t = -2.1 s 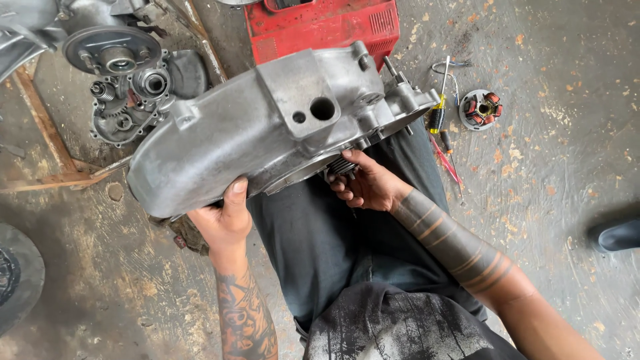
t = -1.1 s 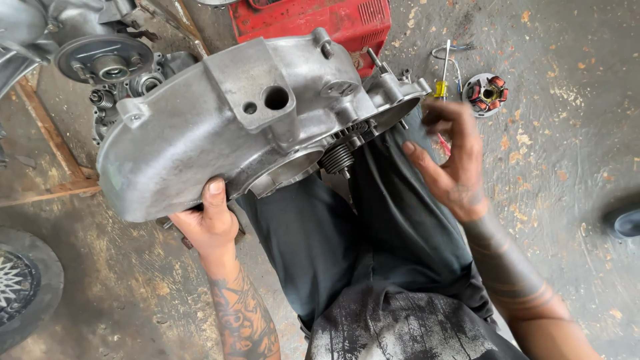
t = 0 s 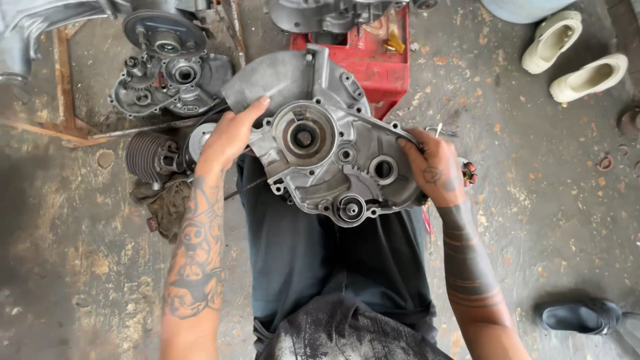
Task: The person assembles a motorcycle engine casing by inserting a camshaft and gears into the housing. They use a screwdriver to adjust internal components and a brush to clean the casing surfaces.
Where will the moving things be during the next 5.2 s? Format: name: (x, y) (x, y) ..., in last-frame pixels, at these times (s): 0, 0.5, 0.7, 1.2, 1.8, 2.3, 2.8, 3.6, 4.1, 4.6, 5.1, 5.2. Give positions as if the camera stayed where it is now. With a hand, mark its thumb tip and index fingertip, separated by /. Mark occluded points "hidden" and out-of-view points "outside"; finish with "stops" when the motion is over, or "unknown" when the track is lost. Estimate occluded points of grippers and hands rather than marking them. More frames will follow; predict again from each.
silver engine crankcase half: (322, 135) (325, 131) (328, 131) (335, 128) (363, 124) (357, 131) (380, 124) (356, 122) (341, 121) (344, 129) (337, 126) (336, 127)
red toothbrush: (427, 221) (427, 221) (427, 221) (427, 221) (427, 221) (427, 221) (434, 208) (438, 199) (453, 181) (458, 139) (466, 147) (467, 154)
left hand: (283, 96)/(255, 117) (276, 126)/(223, 106) (348, 215)/(338, 171) (377, 206)/(375, 183) (399, 190)/(403, 184) (402, 211)/(400, 204) (425, 208)/(428, 197) (410, 201)/(391, 157) (408, 195)/(396, 176) (394, 222)/(399, 191) (331, 139)/(304, 94) (333, 143)/(310, 95)
right hand: (400, 145)/(400, 133) (408, 137)/(408, 128) (409, 141)/(414, 120) (503, 157)/(497, 151) (468, 188)/(467, 182) (447, 178)/(444, 175) (461, 202)/(462, 197) (447, 200)/(451, 197) (454, 183)/(460, 178) (455, 147)/(456, 139) (454, 153)/(460, 149) (450, 154)/(458, 146)

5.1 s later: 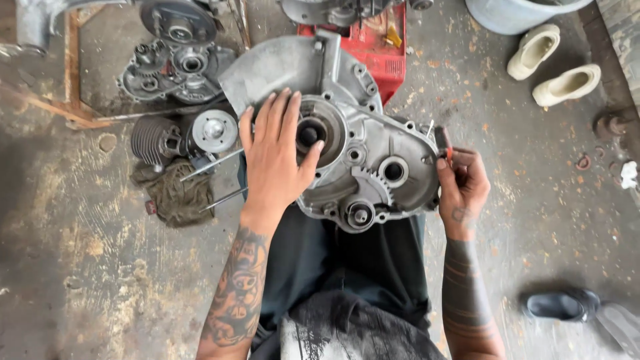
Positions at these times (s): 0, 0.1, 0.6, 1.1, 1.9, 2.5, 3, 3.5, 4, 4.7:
red toothbrush: (449, 155) (448, 162) (441, 176) (418, 156) (452, 161) (419, 157) (418, 154) (384, 182) (389, 179) (373, 185)
left hand: (323, 143)/(298, 96) (325, 146)/(304, 97) (314, 150)/(304, 107) (315, 150)/(304, 108) (317, 153)/(305, 109) (318, 155)/(307, 109) (315, 155)/(311, 112) (309, 147)/(311, 120) stops
right hand: (441, 160)/(446, 157) (437, 161)/(444, 153) (421, 174)/(417, 168) (395, 159)/(392, 159) (417, 165)/(415, 155) (394, 161)/(390, 154) (388, 164)/(380, 159) (367, 200)/(350, 186) (376, 189)/(357, 183) (350, 191)/(346, 188)

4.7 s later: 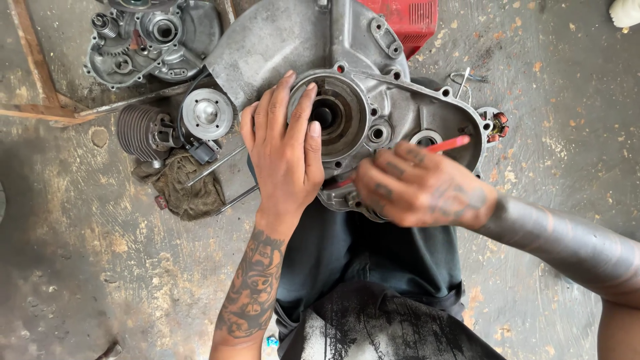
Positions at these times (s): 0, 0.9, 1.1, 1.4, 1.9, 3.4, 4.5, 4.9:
red toothbrush: (398, 163) (409, 189) (394, 190) (400, 164) (403, 165) (413, 145) (407, 164) (419, 169)
left hand: (316, 121)/(313, 84) (317, 126)/(312, 89) (317, 129)/(313, 93) (319, 131)/(317, 96) (320, 132)/(319, 99) (321, 133)/(325, 105) stops
right hand: (370, 171)/(364, 168) (385, 209)/(376, 199) (369, 198)/(368, 190) (385, 182)/(362, 176) (374, 183)/(357, 174) (397, 158)/(366, 162) (383, 182)/(365, 178) (413, 191)/(375, 182)

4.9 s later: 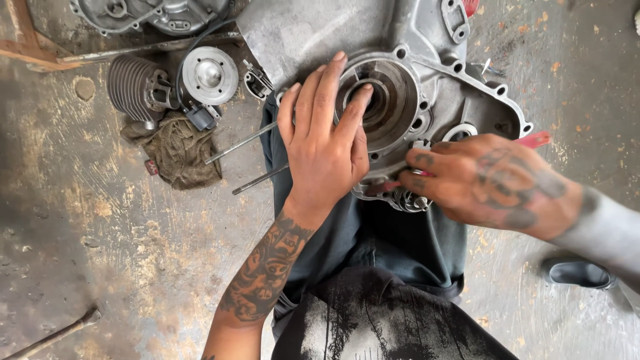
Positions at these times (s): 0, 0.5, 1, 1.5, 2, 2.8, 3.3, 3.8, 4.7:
red toothbrush: (456, 164) (470, 147) (477, 144) (463, 155) (441, 168) (498, 163) (473, 162) (472, 137) (507, 141)
right hand: (445, 187)/(407, 174) (434, 160)/(410, 154) (445, 162)/(418, 145) (437, 170)/(408, 161) (418, 180)/(390, 165) (469, 184)/(446, 158) (448, 171)/(409, 159) (445, 158)/(423, 137) (466, 149)/(463, 128)

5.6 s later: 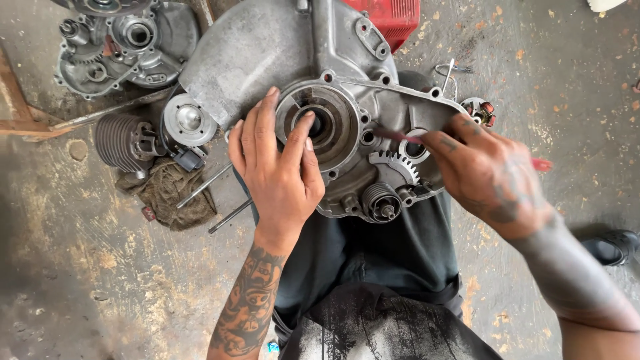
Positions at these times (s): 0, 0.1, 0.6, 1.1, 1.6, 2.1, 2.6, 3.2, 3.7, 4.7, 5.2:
red toothbrush: (460, 149) (470, 154) (457, 138) (464, 129) (422, 125) (426, 135) (478, 133) (471, 127) (528, 176) (522, 213) (515, 188)
left hand: (312, 140)/(313, 113) (310, 139)/(313, 111) (310, 144)/(316, 115) (299, 145)/(290, 103) (299, 143)/(290, 101) (302, 143)/(294, 104) (299, 137)/(292, 103) (300, 140)/(294, 108) (309, 144)/(303, 111) (317, 144)/(309, 115) (319, 141)/(311, 116)
right hand: (434, 148)/(428, 137) (437, 150)/(432, 144) (437, 150)/(421, 135) (436, 135)/(432, 126) (412, 122)/(397, 115) (417, 137)/(401, 127) (450, 130)/(446, 125) (447, 119)/(439, 116) (496, 166)/(498, 167) (487, 207)/(484, 206) (487, 186)/(483, 193)

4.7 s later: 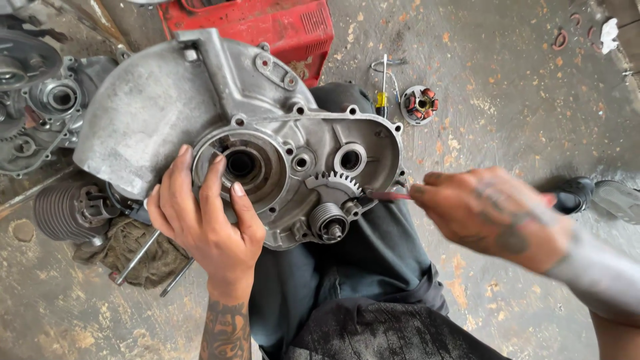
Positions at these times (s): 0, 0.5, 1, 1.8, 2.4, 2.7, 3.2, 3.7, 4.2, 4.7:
silver engine crankcase half: (258, 148) (258, 146) (256, 143) (255, 144) (254, 148) (249, 140) (248, 141) (249, 142) (247, 139) (253, 138)
red toothbrush: (460, 198) (450, 174) (441, 157) (466, 141) (452, 149) (439, 197) (449, 179) (481, 154) (455, 167) (474, 143)
left hand: (236, 183)/(219, 156) (237, 180)/(222, 157) (237, 179)/(221, 157) (237, 180)/(222, 157) (356, 140)/(361, 87) (354, 135)/(373, 87) stops
right hand: (427, 200)/(426, 198) (425, 178)/(424, 185) (414, 177)/(411, 177) (437, 158)/(434, 151) (430, 161)/(427, 154) (425, 203)/(420, 191) (437, 184)/(435, 174) (471, 158)/(470, 147) (439, 174)/(437, 164) (454, 145)/(455, 136)

